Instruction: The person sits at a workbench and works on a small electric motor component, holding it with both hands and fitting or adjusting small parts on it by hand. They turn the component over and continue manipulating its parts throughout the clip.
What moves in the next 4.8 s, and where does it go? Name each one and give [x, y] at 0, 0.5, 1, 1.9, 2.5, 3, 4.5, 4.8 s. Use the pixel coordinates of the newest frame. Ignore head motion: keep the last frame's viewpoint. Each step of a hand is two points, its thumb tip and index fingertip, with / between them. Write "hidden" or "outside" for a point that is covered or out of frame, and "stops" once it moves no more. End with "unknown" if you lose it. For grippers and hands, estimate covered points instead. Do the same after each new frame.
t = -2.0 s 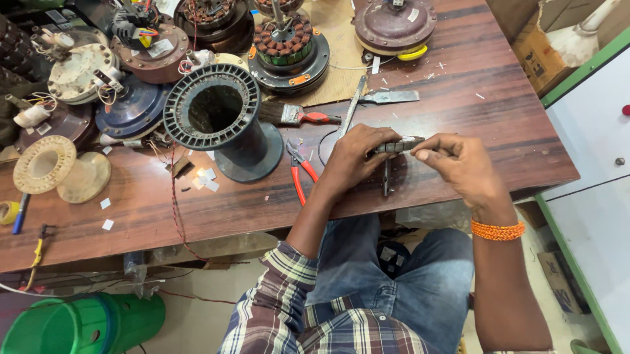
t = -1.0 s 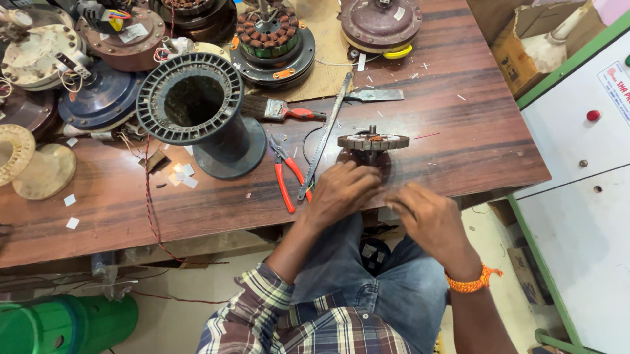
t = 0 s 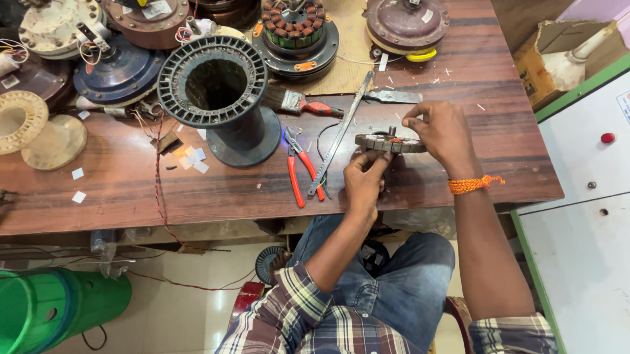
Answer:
fan motor stator with shaft: [390, 144] [395, 142] [403, 145] [393, 145] [383, 144] [389, 144] [397, 147] [400, 148]
left hand: [389, 155]/[388, 157] [401, 169]/[395, 156] [398, 159]/[407, 127] [383, 197]/[394, 181] [383, 167]/[386, 161] [383, 161]/[386, 160] [395, 156]/[404, 136] [390, 156]/[404, 138]
right hand: [405, 122]/[409, 118] [421, 127]/[428, 125] [431, 154]/[428, 151] [395, 203]/[398, 198] [398, 133]/[400, 128] [397, 123]/[400, 120] [416, 171]/[414, 164] [397, 185]/[396, 174]

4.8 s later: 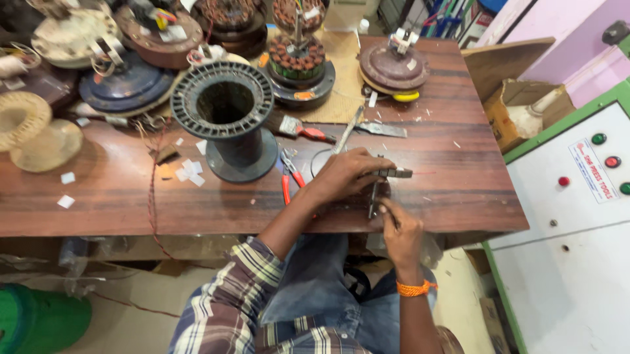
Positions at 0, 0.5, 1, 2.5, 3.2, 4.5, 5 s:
fan motor stator with shaft: [388, 173] [383, 178] [378, 173] [360, 174] [360, 174] [351, 172] [353, 170]
left hand: [379, 181]/[392, 165] [376, 185]/[388, 169] [373, 182]/[384, 164] [328, 189]/[331, 158] [314, 220]/[327, 200] [352, 189]/[354, 187] [355, 186]/[348, 179]
right hand: [384, 208]/[383, 198] [382, 214]/[379, 200] [380, 211]/[380, 199] [381, 217]/[379, 204] [379, 217]/[377, 208] [362, 159]/[363, 155] [384, 156]/[387, 156]

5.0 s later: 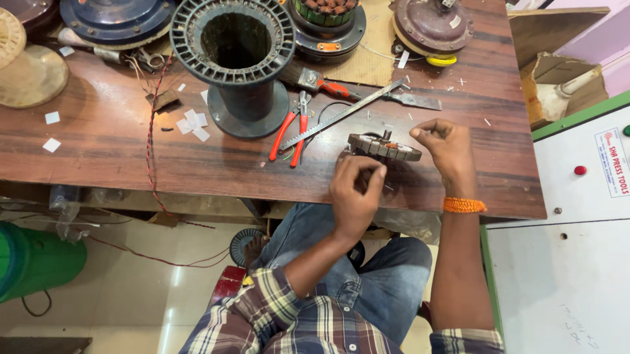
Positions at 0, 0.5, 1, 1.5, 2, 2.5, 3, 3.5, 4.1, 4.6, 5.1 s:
fan motor stator with shaft: [385, 148] [395, 152] [386, 149] [379, 148] [385, 147] [399, 152] [392, 153] [393, 151] [387, 150] stops
left hand: [385, 167]/[377, 158] [386, 165]/[397, 142] [376, 195]/[391, 180] [377, 172]/[370, 169] [382, 159]/[376, 157] [385, 161]/[400, 137] [384, 163]/[397, 142] [384, 163]/[397, 140] [381, 196]/[397, 183] [387, 184]/[383, 177] [385, 171]/[382, 168]
right hand: [412, 132]/[415, 132] [416, 170]/[414, 164] [390, 194]/[393, 190] [399, 140]/[406, 138] [404, 125]/[410, 123] [411, 135]/[413, 136] [417, 160]/[416, 158] [400, 173]/[403, 170] [395, 194]/[398, 187] [414, 179]/[418, 177] [403, 132]/[405, 129]

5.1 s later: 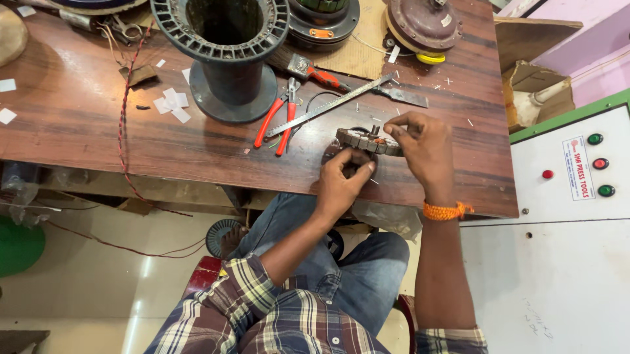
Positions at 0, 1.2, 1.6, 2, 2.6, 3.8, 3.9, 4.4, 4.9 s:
fan motor stator with shaft: [371, 143] [384, 147] [386, 148] [377, 137] [363, 135] [372, 136] [386, 143] stops
left hand: [371, 165]/[367, 162] [380, 159]/[387, 136] [366, 147]/[394, 130] [371, 188]/[383, 168] [364, 159]/[359, 154] [369, 149]/[361, 142] [379, 153]/[378, 131] [375, 153]/[385, 126] [367, 159]/[386, 134]
right hand: [390, 127]/[392, 124] [415, 170]/[414, 167] [373, 184]/[376, 181] [369, 186]/[372, 181] [381, 133]/[384, 128] [400, 126]/[401, 126] [408, 126]/[409, 127] [416, 154]/[413, 153] [374, 172]/[376, 168]

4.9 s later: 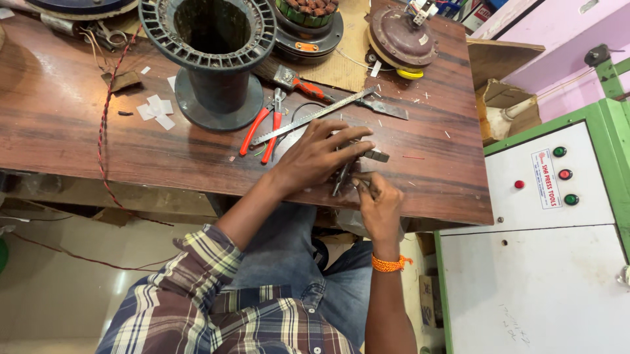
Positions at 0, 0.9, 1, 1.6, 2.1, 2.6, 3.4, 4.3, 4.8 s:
fan motor stator with shaft: [364, 152] [349, 146] [351, 146] [357, 146] [362, 151] [357, 149] [355, 146] [357, 146] [367, 150]
left hand: [350, 168]/[368, 144] [348, 169]/[346, 165] [348, 168]/[346, 164] [354, 155]/[349, 154] [357, 159]/[376, 130] [358, 160]/[370, 134] [348, 181]/[350, 171] [357, 158]/[357, 158] [358, 161]/[378, 126]
right hand: [356, 180]/[359, 177] [373, 141]/[377, 138] [369, 135]/[373, 133] [386, 140]/[386, 140] [403, 148]/[400, 146] [375, 165]/[374, 160] [380, 184]/[385, 180] [382, 135]/[384, 136] [408, 141]/[407, 141]

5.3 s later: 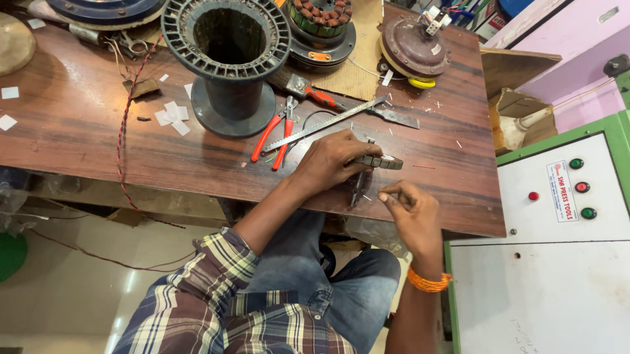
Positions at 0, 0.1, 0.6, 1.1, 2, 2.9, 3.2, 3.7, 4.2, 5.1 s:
fan motor stator with shaft: [374, 161] [374, 162] [367, 158] [360, 157] [386, 162] [376, 163] [375, 163] [356, 156] [366, 156] [371, 161]
left hand: [368, 172]/[379, 149] [368, 172]/[379, 151] [355, 208]/[374, 190] [361, 187]/[360, 179] [376, 180]/[384, 149] [365, 170]/[380, 151] [357, 196]/[374, 177] [356, 184]/[354, 178] [363, 167]/[363, 169] [369, 173]/[381, 151]
right hand: [382, 194]/[384, 191] [383, 195]/[385, 191] [365, 199]/[369, 196] [387, 162]/[394, 160] [406, 147]/[406, 148] [366, 198]/[368, 193] [356, 200]/[359, 196] [379, 162]/[385, 159] [383, 140]/[385, 139] [392, 166]/[393, 164]

